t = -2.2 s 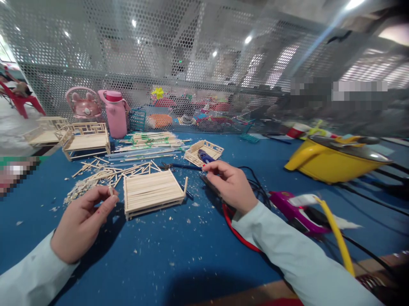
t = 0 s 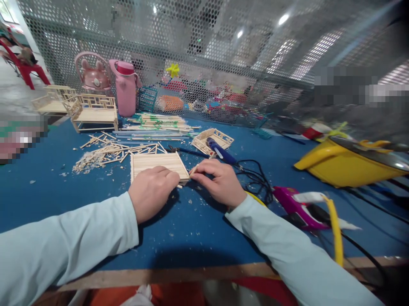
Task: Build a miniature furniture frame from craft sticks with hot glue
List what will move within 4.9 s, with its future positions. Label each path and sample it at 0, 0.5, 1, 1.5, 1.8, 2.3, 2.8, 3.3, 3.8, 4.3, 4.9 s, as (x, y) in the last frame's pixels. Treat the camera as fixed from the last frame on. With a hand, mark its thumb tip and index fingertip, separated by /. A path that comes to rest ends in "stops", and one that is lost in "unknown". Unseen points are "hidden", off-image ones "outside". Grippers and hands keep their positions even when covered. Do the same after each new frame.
slatted craft stick frame: (158, 166) (158, 166) (158, 166) (158, 166) (158, 166) (158, 166) (158, 166) (158, 166) (160, 170) (151, 172) (150, 171)
blue hot glue gun: (221, 152) (221, 152) (221, 152) (221, 152) (221, 152) (221, 152) (221, 152) (222, 149) (216, 147) (227, 139) (232, 135)
short wooden corner post: (192, 172) (192, 172) (192, 172) (191, 171) (192, 172) (191, 169) (191, 168) (191, 168) (191, 168) (183, 156) (174, 146)
left hand: (170, 180)/(172, 186) (169, 181)/(171, 186) (169, 181)/(171, 185) (169, 181)/(171, 185) (169, 181)/(170, 185) (168, 181)/(171, 183) (169, 180)/(172, 184) (121, 157)/(115, 157) (139, 158)/(126, 156) (131, 163)/(114, 162) (130, 172)/(114, 172)
right hand: (191, 173)/(192, 179) (190, 174)/(190, 179) (190, 174)/(190, 178) (190, 174)/(190, 179) (192, 176)/(191, 170) (201, 166)/(197, 165) (224, 151)/(219, 150) (231, 150)/(223, 136) (218, 155)/(215, 141) (222, 145)/(223, 136) (227, 143)/(229, 131)

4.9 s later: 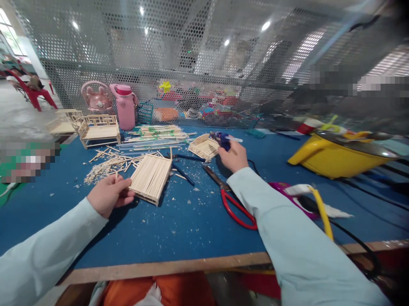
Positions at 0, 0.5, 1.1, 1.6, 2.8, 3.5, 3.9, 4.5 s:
blue hot glue gun: (222, 140) (219, 140) (212, 142) (210, 144) (215, 155) stops
left hand: (134, 181)/(121, 181) (129, 163)/(118, 168) (157, 161)/(165, 159) (162, 161)/(171, 157) (160, 162)/(167, 164) (158, 161)/(161, 162) stops
right hand: (220, 147)/(221, 136) (215, 147)/(214, 135) (211, 151)/(210, 136) (209, 152)/(207, 137) (172, 152)/(167, 146) (169, 151)/(168, 156) stops

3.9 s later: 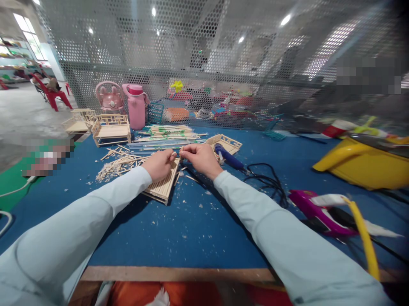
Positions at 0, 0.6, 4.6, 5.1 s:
right hand: (181, 152)/(180, 155) (181, 153)/(180, 156) (193, 157)/(182, 150) (194, 157)/(183, 151)

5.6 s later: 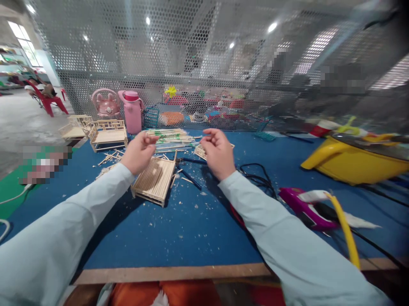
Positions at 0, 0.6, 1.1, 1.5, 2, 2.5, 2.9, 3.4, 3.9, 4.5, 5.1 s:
blue hot glue gun: (222, 159) (222, 159) (217, 153) (229, 142) (200, 179) (196, 180) (198, 182) (200, 182) (202, 179) (222, 144) (220, 157)
short wooden stick: hidden (116, 286) (114, 271) (98, 262) (123, 245) (131, 246) (132, 246) (133, 246) (133, 247) (132, 246) (174, 192)
left hand: (153, 148)/(148, 144) (141, 274)/(117, 288) (133, 258)/(116, 280) (103, 256)/(104, 277) (127, 249)/(138, 240) (133, 255)/(145, 236) (135, 254)/(146, 238) (135, 252)/(144, 239) (135, 255)/(144, 241) (134, 251)/(146, 242) (163, 195)/(163, 157)
right hand: (203, 143)/(203, 133) (226, 150)/(223, 144) (218, 160)/(219, 150) (229, 145)/(232, 158) (205, 187)/(198, 193) (200, 188)/(208, 195) (201, 189)/(207, 199) (203, 189)/(207, 200) (207, 185)/(215, 198) (224, 150)/(226, 144) (167, 198)/(162, 195)

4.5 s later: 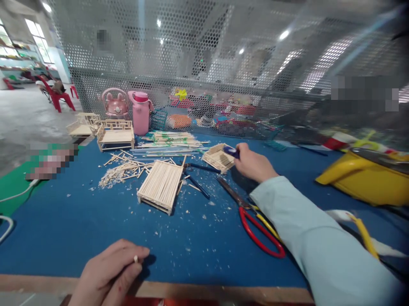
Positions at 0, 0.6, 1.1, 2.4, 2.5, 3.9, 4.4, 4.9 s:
blue hot glue gun: (231, 152) (228, 165) stops
short wooden stick: (136, 258) (185, 202) (176, 198) (177, 197) (177, 196) (181, 191) stops
left hand: (138, 264)/(151, 256) (172, 205)/(173, 164) (168, 204)/(166, 164) (149, 188)/(152, 170) (149, 188)/(152, 171) (155, 194)/(183, 191) (152, 194)/(177, 191) (153, 195)/(177, 189)
right hand: (234, 158)/(236, 152) (177, 210)/(171, 205) (172, 200)/(168, 201) (175, 197)/(176, 202) (175, 197)/(176, 202) unknown

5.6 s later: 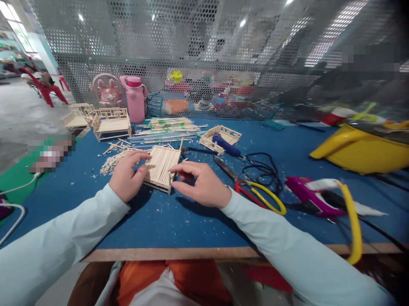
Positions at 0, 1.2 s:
left hand: (144, 165)/(151, 158) (154, 172)/(158, 167)

